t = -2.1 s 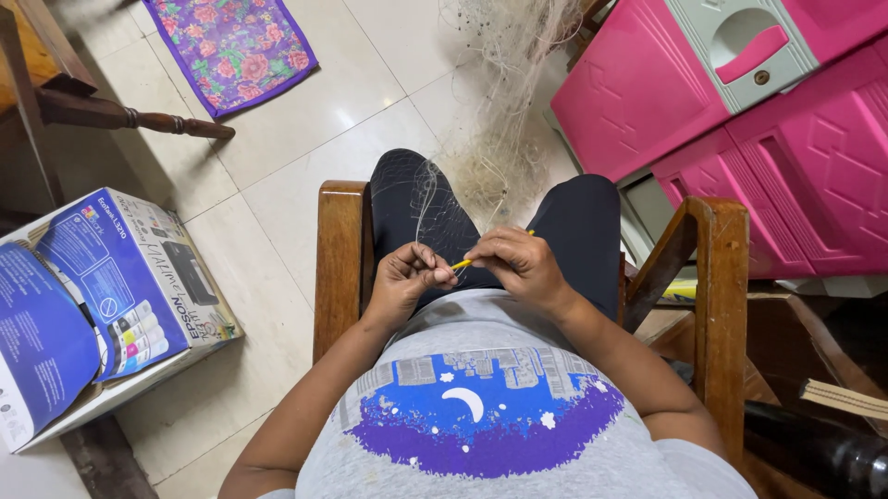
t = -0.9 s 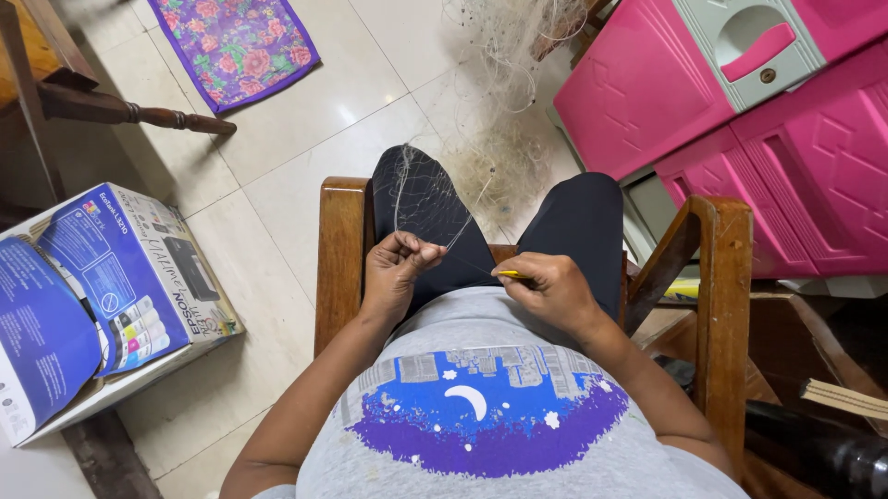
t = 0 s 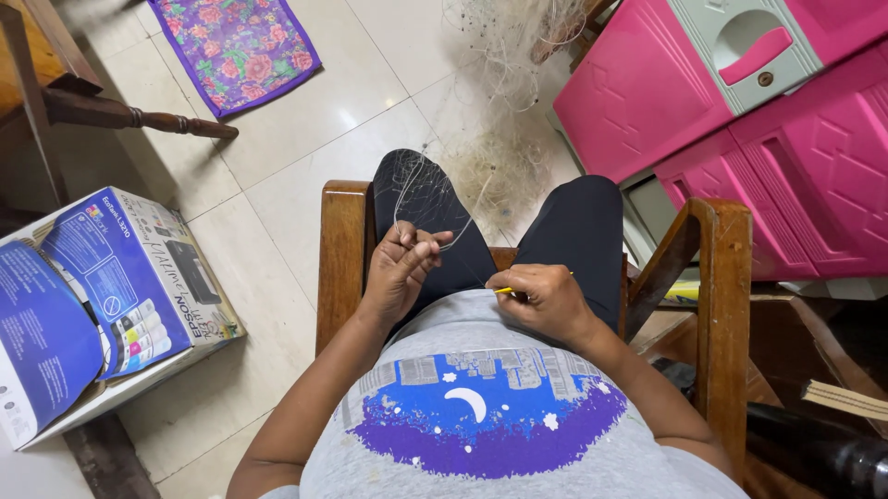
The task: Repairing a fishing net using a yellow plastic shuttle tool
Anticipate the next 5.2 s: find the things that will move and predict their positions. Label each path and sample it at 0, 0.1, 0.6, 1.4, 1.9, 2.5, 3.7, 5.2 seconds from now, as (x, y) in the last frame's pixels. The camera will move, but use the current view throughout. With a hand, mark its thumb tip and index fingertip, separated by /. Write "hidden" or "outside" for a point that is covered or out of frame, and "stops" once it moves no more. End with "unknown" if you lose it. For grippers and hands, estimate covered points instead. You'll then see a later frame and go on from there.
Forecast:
yellow plastic net shuttle: (511, 291) (515, 286) (545, 262) (506, 291) (501, 244) (495, 248) (543, 286) (567, 299)
left hand: (425, 243)/(408, 242) (417, 240)/(402, 242) (436, 243)/(439, 243) (454, 257)/(446, 256) (440, 247)/(446, 255) (439, 250)/(446, 254) (442, 244)/(446, 246) (451, 245)/(444, 236)
right hand: (498, 292)/(490, 291) (502, 287)/(494, 286) (526, 263)/(518, 260) (477, 296)/(467, 297) (480, 246)/(473, 237) (473, 250)/(489, 259) (536, 292)/(539, 284) (556, 319)/(555, 331)

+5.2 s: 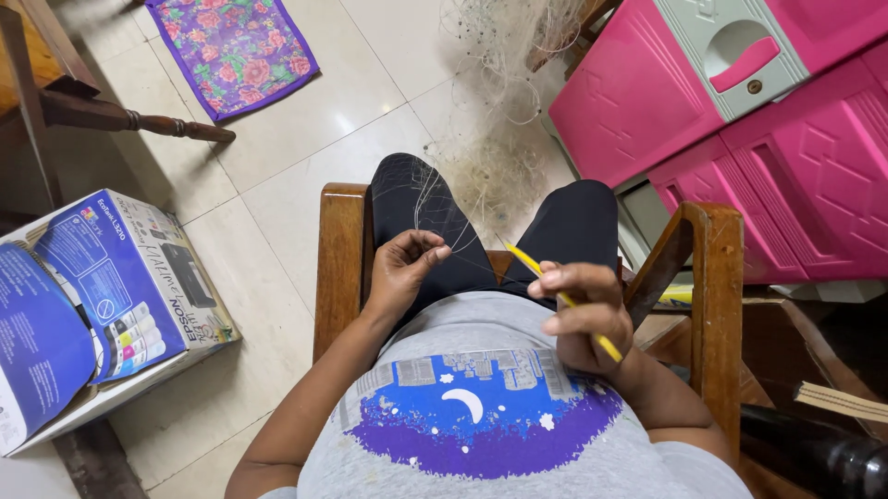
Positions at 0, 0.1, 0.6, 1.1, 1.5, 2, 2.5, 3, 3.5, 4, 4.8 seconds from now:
yellow plastic net shuttle: (563, 299) (554, 302) (497, 239) (469, 260) (487, 248) (463, 265) (449, 273) (536, 294) (518, 265) (528, 281) (516, 311)
left hand: (448, 248)/(441, 239) (446, 248)/(439, 239) (444, 260)/(444, 251) (448, 264)/(453, 252) (445, 267)/(450, 253) (449, 268)/(454, 254) (452, 266)/(456, 253) (435, 249)/(432, 229) (444, 257)/(453, 247) (435, 256)/(435, 263) (417, 240)/(390, 240)
right hand: (553, 320)/(552, 331) (540, 305)/(534, 296) (471, 244)/(469, 244) (466, 258)/(465, 256) (472, 252)/(473, 250) (463, 261)/(466, 258) (461, 301)/(446, 258) (546, 310)/(547, 300) (494, 261)/(485, 255) (485, 261)/(484, 260) (508, 321)/(489, 322)

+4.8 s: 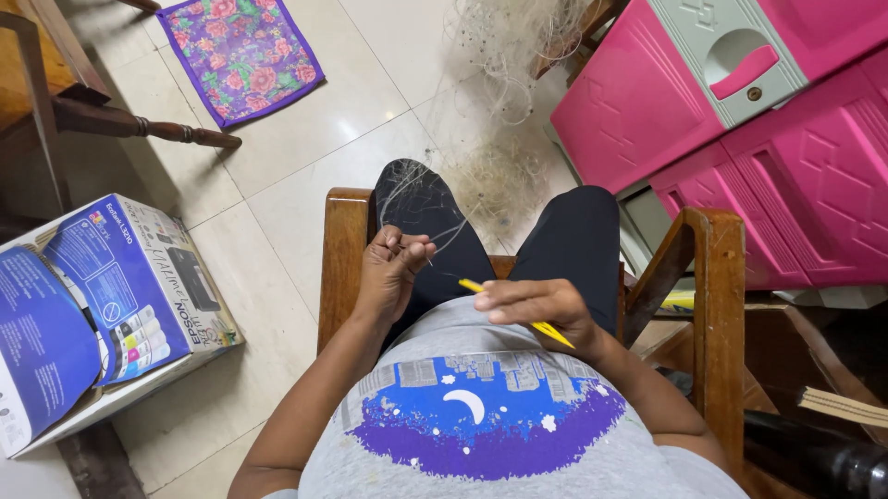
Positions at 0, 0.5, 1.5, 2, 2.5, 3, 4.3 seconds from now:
yellow plastic net shuttle: (518, 313) (491, 269) (553, 275) (481, 249) (446, 287) (551, 291) (439, 281)
left hand: (419, 245)/(393, 245) (423, 246)/(400, 244) (441, 258)/(416, 256) (453, 270)/(427, 269) (462, 284)/(440, 281) (425, 292)/(399, 292) (432, 287)/(417, 277)
right hand: (509, 324)/(491, 324) (497, 274)/(479, 252) (557, 287)/(568, 284) (481, 253)/(482, 244) (456, 282)/(453, 282) (548, 290)/(548, 291) (439, 280)/(433, 275)

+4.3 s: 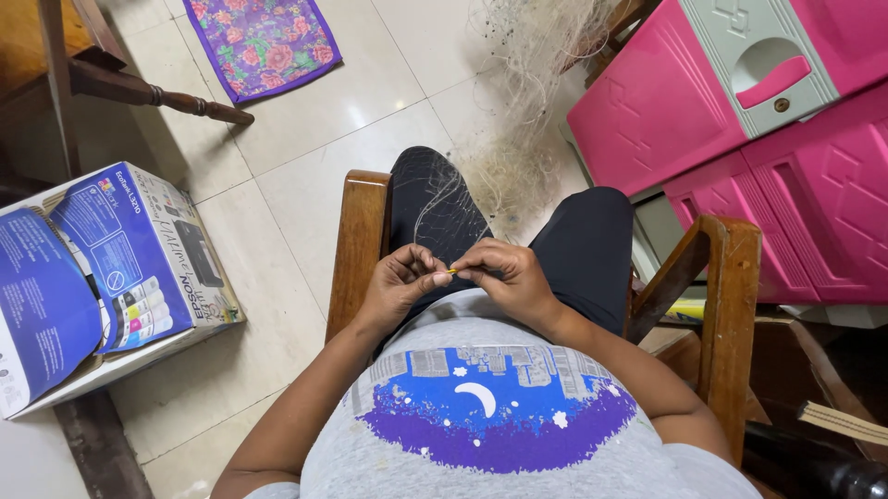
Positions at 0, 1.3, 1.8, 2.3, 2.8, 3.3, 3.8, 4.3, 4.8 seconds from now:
yellow plastic net shuttle: (457, 270) (498, 291) (508, 286) (501, 300) (536, 233) (511, 235) (487, 249) (448, 332) (527, 263)
left hand: (446, 276)/(432, 265) (456, 255)/(437, 254) (430, 248)/(412, 248) (474, 275)/(457, 269) (442, 243)/(441, 245) (439, 246)/(437, 245) (450, 250)/(448, 251) (439, 230)/(437, 231) (433, 233)/(427, 230)
right hand: (457, 269)/(451, 264) (483, 289)/(472, 283) (492, 284)/(490, 285) (475, 301)/(466, 305) (496, 241)/(487, 241) (474, 242)/(481, 240) (452, 277)/(454, 266) (449, 339)/(440, 333) (505, 260)/(499, 253)

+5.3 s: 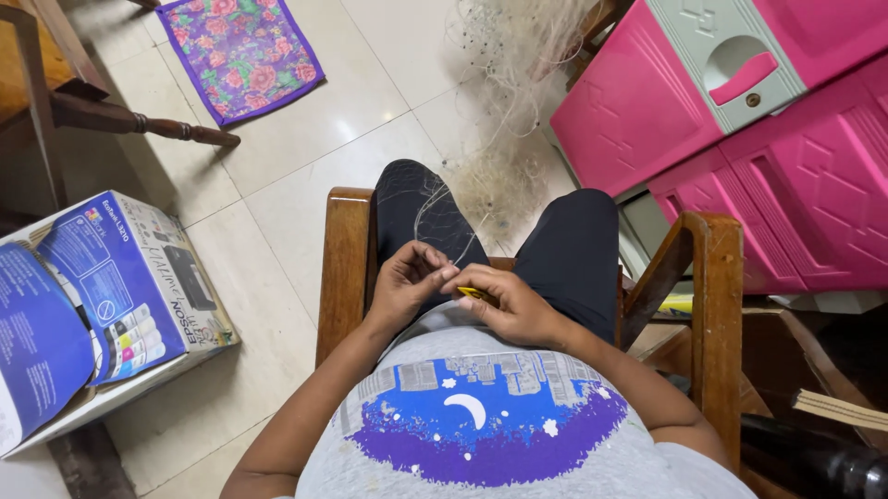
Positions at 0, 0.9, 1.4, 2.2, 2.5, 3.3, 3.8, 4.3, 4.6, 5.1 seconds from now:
yellow plastic net shuttle: (472, 292) (450, 272) (537, 295) (554, 263) (466, 302) (469, 271) (476, 267) (530, 318) (485, 267) (492, 265)
left hand: (452, 272)/(437, 264) (449, 265)/(439, 259) (433, 251)/(421, 249) (422, 249)/(427, 253) (426, 254)/(433, 258) (454, 269)/(430, 268) (452, 270)/(429, 270) (439, 262)/(414, 264) (437, 275)/(408, 275) (444, 268)/(418, 277)
right hand: (458, 297)/(443, 295) (452, 269)/(450, 263) (549, 299)/(547, 296) (510, 258)/(510, 254) (459, 307)/(441, 300) (477, 275)/(472, 247) (474, 272)/(470, 259) (542, 334)/(541, 330) (485, 271)/(478, 264) (499, 269)/(496, 263)

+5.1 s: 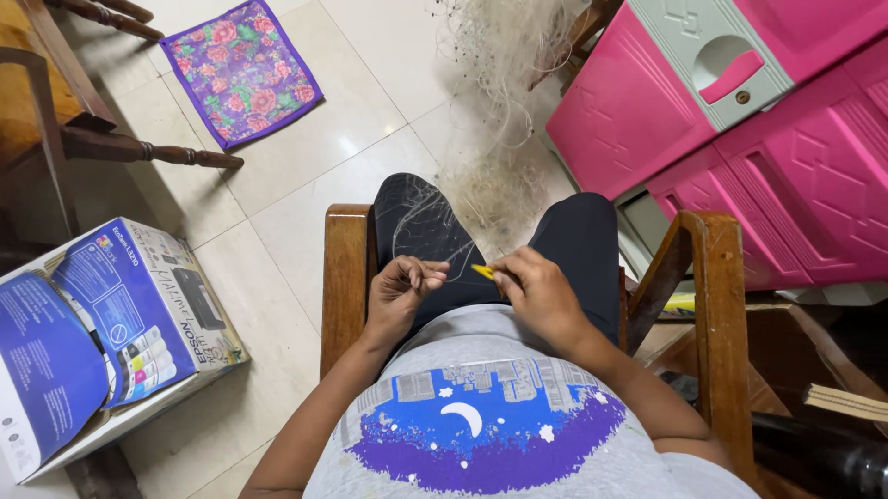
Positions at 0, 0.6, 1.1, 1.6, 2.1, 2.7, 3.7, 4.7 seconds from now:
yellow plastic net shuttle: (487, 273) (482, 284) (514, 269) (529, 262) (467, 267) (438, 316) (429, 316) (432, 303)
translucent fishing net: (493, 164) (490, 162) (492, 164) (489, 162) (489, 162) (483, 163) (467, 164) (478, 160)
left hand: (441, 278)/(415, 288) (424, 267)/(396, 279) (433, 271)/(406, 288) (440, 275)/(414, 292) (450, 284)/(428, 301) (394, 289)/(381, 305) (412, 291)/(392, 290) (438, 282)/(422, 275)
right hand: (494, 277)/(491, 271) (493, 285)/(494, 276) (506, 251)/(498, 234) (530, 252)/(527, 249) (475, 266)/(480, 263) (449, 338)/(448, 337) (429, 319)/(404, 311) (424, 303)/(418, 296)

